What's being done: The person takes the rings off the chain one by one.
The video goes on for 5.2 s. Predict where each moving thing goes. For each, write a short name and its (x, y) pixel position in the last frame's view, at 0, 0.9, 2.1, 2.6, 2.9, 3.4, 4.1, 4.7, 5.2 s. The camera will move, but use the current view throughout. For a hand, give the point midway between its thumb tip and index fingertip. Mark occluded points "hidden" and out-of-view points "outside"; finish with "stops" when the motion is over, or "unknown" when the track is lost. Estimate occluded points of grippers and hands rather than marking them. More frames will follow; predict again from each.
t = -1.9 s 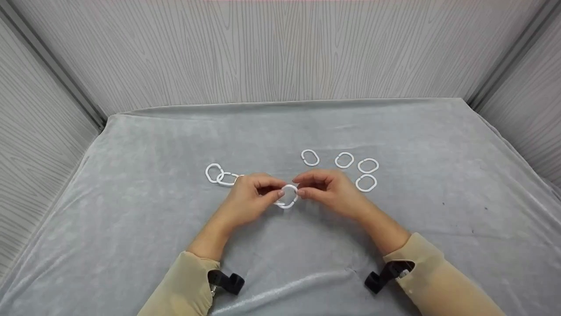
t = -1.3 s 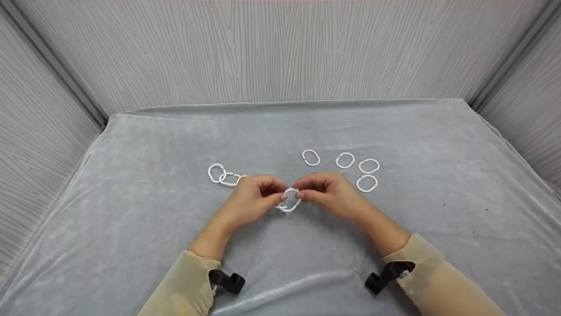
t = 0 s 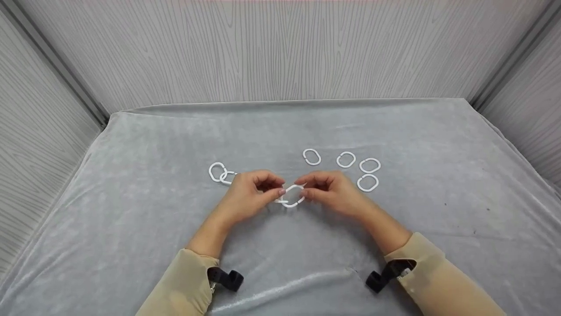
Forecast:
white plastic ring: (294, 196) (298, 187) (298, 183) (296, 184) (295, 184) (294, 182) stops
white plastic ring: (280, 201) (280, 195) (280, 189) (282, 183) (282, 181) stops
left hand: (280, 185) (274, 188) (274, 184) (274, 178) stops
right hand: (295, 186) (301, 177) (303, 178) (301, 181) (300, 183) stops

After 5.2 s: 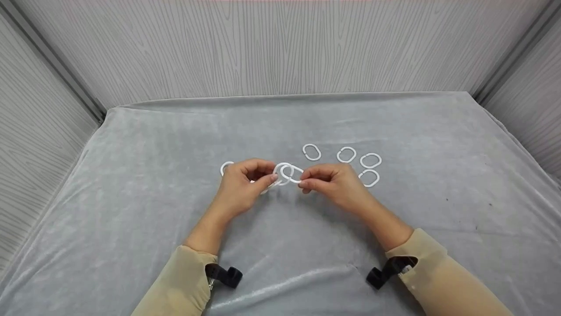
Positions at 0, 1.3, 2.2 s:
white plastic ring: (294, 174) (295, 172) (314, 161)
right hand: (296, 180) (298, 178) (318, 167)

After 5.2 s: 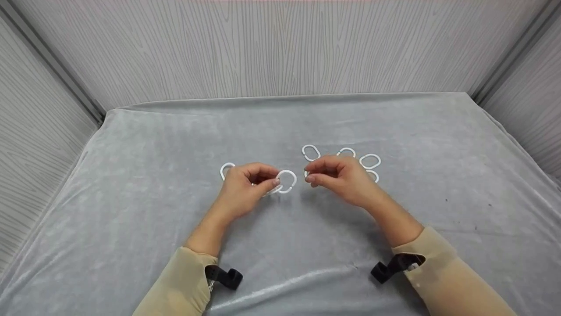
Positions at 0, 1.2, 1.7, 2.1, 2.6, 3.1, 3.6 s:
white plastic ring: (286, 182) (290, 192) (296, 180) stops
right hand: (304, 172) (292, 184) (300, 173) stops

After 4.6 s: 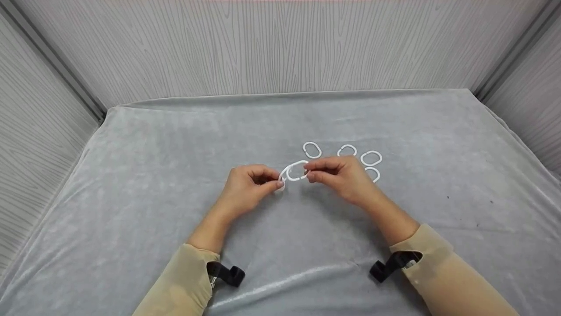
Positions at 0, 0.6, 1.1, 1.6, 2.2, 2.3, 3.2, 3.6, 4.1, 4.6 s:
white plastic ring: (298, 170) (297, 168) (297, 168) (297, 168) (297, 168) (297, 168) (298, 168) (298, 167) (303, 161) (311, 153)
right hand: (303, 169) (302, 170) (301, 172) (301, 171) (301, 172) (301, 171) (302, 170) (302, 170) (307, 165) (317, 157)

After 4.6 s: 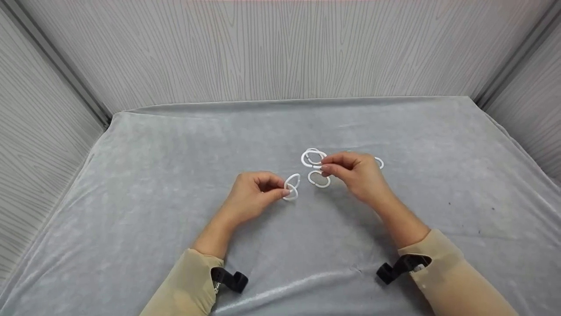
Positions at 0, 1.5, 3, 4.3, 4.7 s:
white plastic ring: (314, 159) (340, 174) hidden hidden hidden
right hand: (319, 163) (343, 174) (309, 167) (298, 181) (302, 179)

